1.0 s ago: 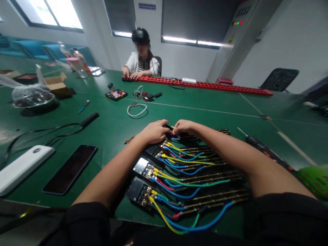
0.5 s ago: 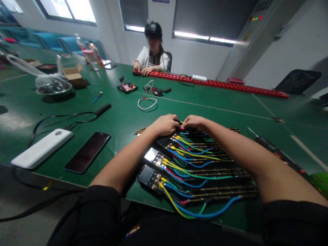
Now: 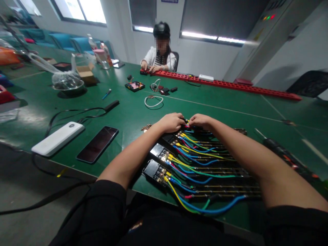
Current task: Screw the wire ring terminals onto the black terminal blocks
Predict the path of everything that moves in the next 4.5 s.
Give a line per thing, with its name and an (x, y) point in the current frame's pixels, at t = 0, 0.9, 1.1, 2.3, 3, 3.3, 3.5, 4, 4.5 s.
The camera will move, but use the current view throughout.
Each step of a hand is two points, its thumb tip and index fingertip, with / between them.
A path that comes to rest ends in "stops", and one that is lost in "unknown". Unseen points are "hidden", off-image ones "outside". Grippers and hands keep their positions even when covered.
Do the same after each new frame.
yellow-green wire with ring terminal: (187, 122) (188, 121) (188, 120) (189, 119) (206, 127) stops
left hand: (181, 125)/(186, 125) (179, 125)/(186, 125) (180, 125)/(186, 125) (180, 125)/(187, 125) (159, 110)/(161, 108) (150, 119)/(148, 119) (152, 123)/(148, 122) stops
right hand: (189, 126)/(190, 127) (190, 126)/(190, 126) (189, 126)/(189, 126) (191, 125)/(190, 120) (221, 192)/(215, 182) (225, 200)/(215, 193) (222, 196)/(213, 193) (216, 191)/(213, 190) (218, 190)/(213, 188)

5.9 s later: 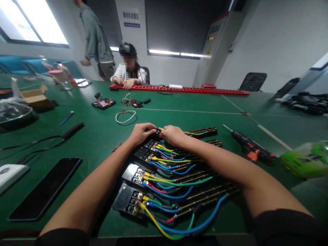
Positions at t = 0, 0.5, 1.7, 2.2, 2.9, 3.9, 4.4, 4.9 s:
left hand: (156, 130)/(156, 129) (157, 131)/(157, 129) (160, 134)/(160, 132) (157, 134)/(159, 134) stops

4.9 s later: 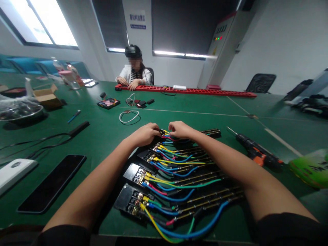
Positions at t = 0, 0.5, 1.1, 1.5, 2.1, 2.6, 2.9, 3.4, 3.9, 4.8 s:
yellow-green wire with ring terminal: (167, 132) (166, 132) (166, 131) (166, 131) (165, 131) (165, 131) (165, 131) (169, 133) (178, 134) (166, 132)
right hand: (170, 133)/(169, 131) (169, 136)/(170, 137) (167, 136)/(169, 138) (167, 137)/(168, 137) (166, 137)/(168, 137) (167, 137)/(168, 137) (167, 137)/(168, 137) (173, 138)/(173, 136) (197, 182)/(187, 173) (170, 135)/(171, 138)

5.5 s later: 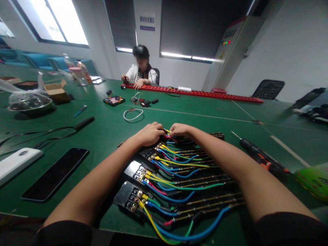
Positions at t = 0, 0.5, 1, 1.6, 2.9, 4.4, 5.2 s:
yellow-green wire with ring terminal: (169, 131) (168, 131) (168, 131) (168, 131) (171, 133) (168, 131) (181, 136)
right hand: (171, 137)/(173, 137) (170, 136)/(173, 136) (170, 137)/(172, 137) (170, 137)/(173, 136) (175, 136)/(175, 136) (168, 136)/(172, 137) (188, 155)/(186, 152)

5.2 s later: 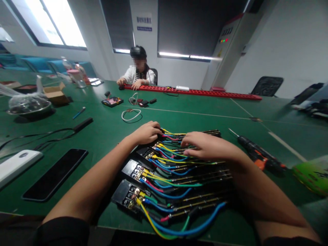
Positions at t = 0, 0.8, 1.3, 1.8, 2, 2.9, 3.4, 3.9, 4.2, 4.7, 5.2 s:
yellow-green wire with ring terminal: (177, 134) (177, 134) (177, 134) (177, 134) (177, 134) (177, 134) (166, 131) (165, 129) (166, 130) stops
left hand: (157, 135)/(163, 135) (124, 129)/(126, 128) (127, 138)/(123, 139) (127, 138)/(125, 138) (129, 138)/(126, 139) (143, 127)/(142, 127) (154, 126)/(156, 126) (156, 127)/(157, 124) (157, 127)/(157, 126) (157, 129)/(159, 128) (159, 130)/(160, 129)
right hand: (184, 153)/(182, 150) (206, 199)/(193, 194) (200, 193)/(189, 183) (199, 191)/(188, 180) (199, 190)/(188, 180) (186, 162)/(184, 157) (169, 132)/(170, 132) (169, 132)/(168, 133) stops

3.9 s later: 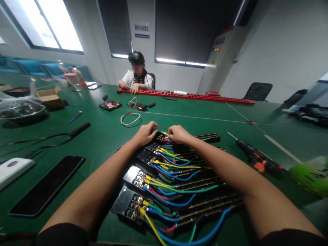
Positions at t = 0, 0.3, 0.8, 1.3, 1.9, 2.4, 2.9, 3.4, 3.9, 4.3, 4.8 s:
left hand: (157, 131)/(158, 128) (157, 131)/(158, 130) (158, 133)/(160, 132) (160, 135)/(161, 133) (160, 135)/(163, 133) (159, 137)/(159, 135) (158, 139)/(161, 137) stops

